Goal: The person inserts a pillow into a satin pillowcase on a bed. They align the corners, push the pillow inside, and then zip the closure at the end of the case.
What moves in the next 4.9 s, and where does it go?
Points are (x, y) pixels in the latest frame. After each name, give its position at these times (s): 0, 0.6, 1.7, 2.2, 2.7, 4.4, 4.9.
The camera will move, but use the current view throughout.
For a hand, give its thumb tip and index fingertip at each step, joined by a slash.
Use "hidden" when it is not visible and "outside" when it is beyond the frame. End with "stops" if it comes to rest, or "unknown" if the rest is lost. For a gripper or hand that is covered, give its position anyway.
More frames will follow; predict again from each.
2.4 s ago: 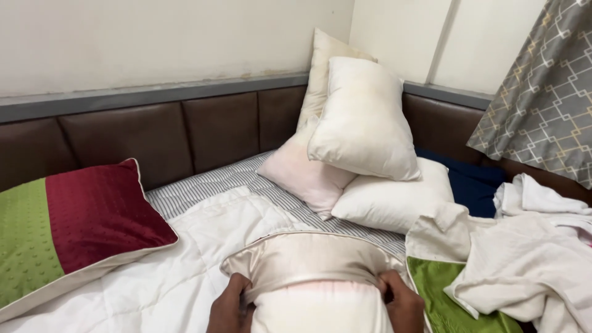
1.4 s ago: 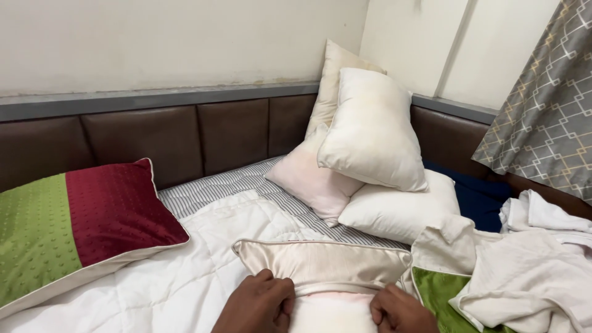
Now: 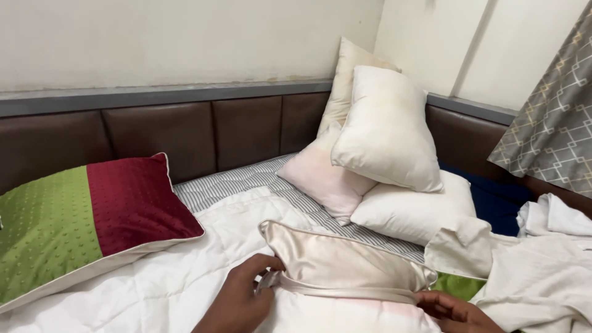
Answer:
cream satin pillowcase with green and maroon front: (344, 266) (335, 259) (339, 261) (331, 262) (311, 257) (334, 219) (366, 253)
white pillow with pinkish end: (344, 316) (340, 309) (342, 306) (337, 307) (312, 296) (330, 270) (325, 283)
left hand: (269, 292)/(281, 268) (277, 304)/(278, 282) (279, 296)/(276, 291) (263, 301)/(269, 282) (245, 299)/(255, 288) (260, 249)/(267, 236) (291, 282)/(256, 250)
right hand: (437, 323)/(418, 297) (397, 308)/(397, 293) (406, 303)/(412, 293) (405, 309)/(396, 288) (379, 308)/(371, 294) unknown

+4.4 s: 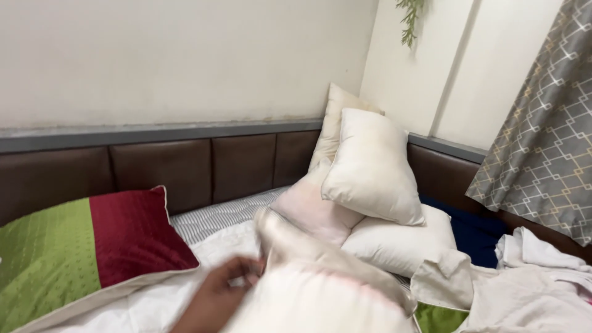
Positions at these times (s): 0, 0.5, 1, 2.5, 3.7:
cream satin pillowcase with green and maroon front: (324, 254) (355, 288) (351, 307) (349, 292) (363, 297)
white pillow with pinkish end: (319, 305) (315, 319) (299, 332) outside outside
left hand: (253, 284)/(260, 271) (282, 318)/(248, 285) (265, 298)/(242, 304) (290, 326)/(308, 298) (302, 300)/(298, 295)

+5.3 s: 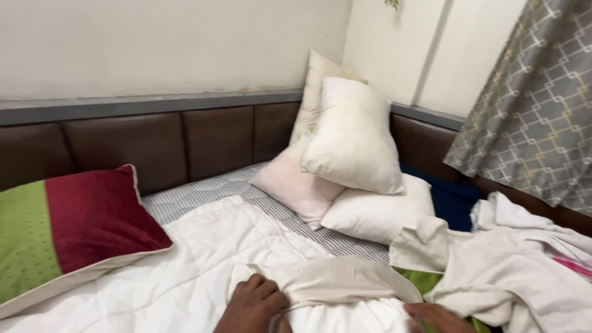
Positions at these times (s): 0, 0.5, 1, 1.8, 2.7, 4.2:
cream satin pillowcase with green and maroon front: (328, 282) (299, 278) (344, 278) (328, 281) (316, 274) (325, 281)
white pillow with pinkish end: (344, 318) (272, 315) (310, 321) (341, 332) (340, 315) (340, 330)
left hand: (279, 322)/(286, 306) (351, 302)/(354, 291) (254, 298)/(258, 288) (267, 306)/(272, 307) (253, 322)/(251, 317) outside/(292, 321)

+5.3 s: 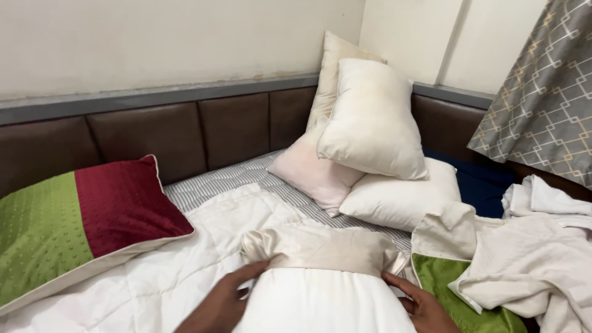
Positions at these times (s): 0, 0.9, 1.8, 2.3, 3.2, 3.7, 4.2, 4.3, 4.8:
cream satin pillowcase with green and maroon front: (324, 250) (339, 254) (338, 264) (332, 250) (348, 265) (343, 257) (340, 264) (341, 263) (339, 250)
white pillow with pinkish end: (324, 303) (336, 301) (336, 316) (329, 304) (335, 310) (336, 309) (325, 319) (331, 319) (332, 314)
left hand: (267, 294)/(274, 263) (268, 282)/(278, 266) (276, 295)/(268, 274) (261, 296)/(272, 268) (272, 290)/(275, 270) (292, 306)/(291, 269) (271, 295)/(269, 280) (271, 298)/(267, 282) (263, 289)/(266, 278)
right hand: (385, 307)/(382, 274) (409, 303)/(416, 282) (394, 304)/(410, 288) (403, 310)/(396, 280) (419, 311)/(415, 296) (386, 310)/(387, 283) (377, 308)/(382, 295) (383, 308)/(393, 295) (405, 319)/(397, 287)

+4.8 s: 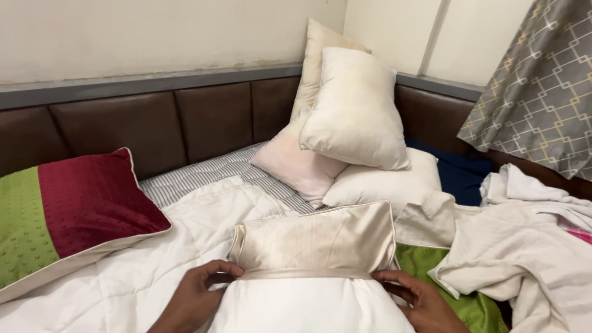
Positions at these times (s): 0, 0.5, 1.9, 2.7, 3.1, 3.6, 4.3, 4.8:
cream satin pillowcase with green and maroon front: (316, 242) (313, 243) (314, 258) (304, 246) (307, 240) (309, 243) (314, 249) (309, 253)
white pillow with pinkish end: (310, 307) (320, 298) hidden (308, 303) (296, 298) (301, 296) (312, 315) (309, 328)
left hand: (239, 286)/(242, 274) (252, 270)/(238, 270) (266, 306)/(258, 299) (240, 300)/(236, 281) (227, 256)/(236, 249) (239, 288)/(252, 268) (260, 289)/(258, 278) (270, 321)/(263, 291)
right hand: (382, 307)/(374, 277) (375, 285)/(377, 272) (362, 304)/(363, 303) (383, 299)/(378, 270) (381, 285)/(378, 268) (378, 301)/(364, 283) (377, 290)/(383, 286) (340, 319)/(334, 276)

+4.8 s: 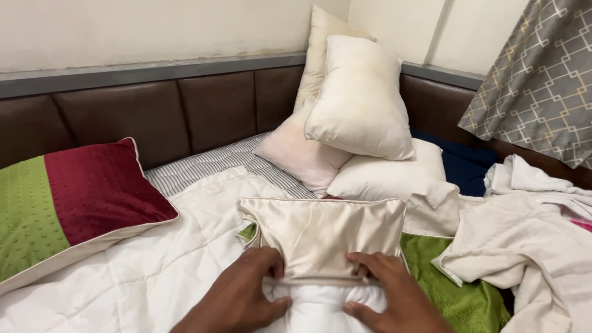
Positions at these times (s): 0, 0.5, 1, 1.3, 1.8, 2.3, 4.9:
cream satin pillowcase with green and maroon front: (324, 239) (329, 235) (328, 244) (337, 250) (328, 244) (354, 247) (332, 233)
white pillow with pinkish end: (324, 310) (324, 301) (390, 312) (370, 327) (370, 327) (370, 327) (283, 284)
left hand: (287, 303)/(279, 274) (252, 236)/(246, 228) (254, 230)/(229, 210) (216, 276)/(236, 222) (275, 298)/(286, 279) (271, 273)/(284, 257) (271, 286)/(278, 263)
right hand: (354, 303)/(348, 261) (398, 266)/(403, 243) (414, 247)/(414, 230) (457, 272)/(457, 265) (399, 263)/(407, 244) (450, 256)/(449, 242) (313, 280)/(311, 272)

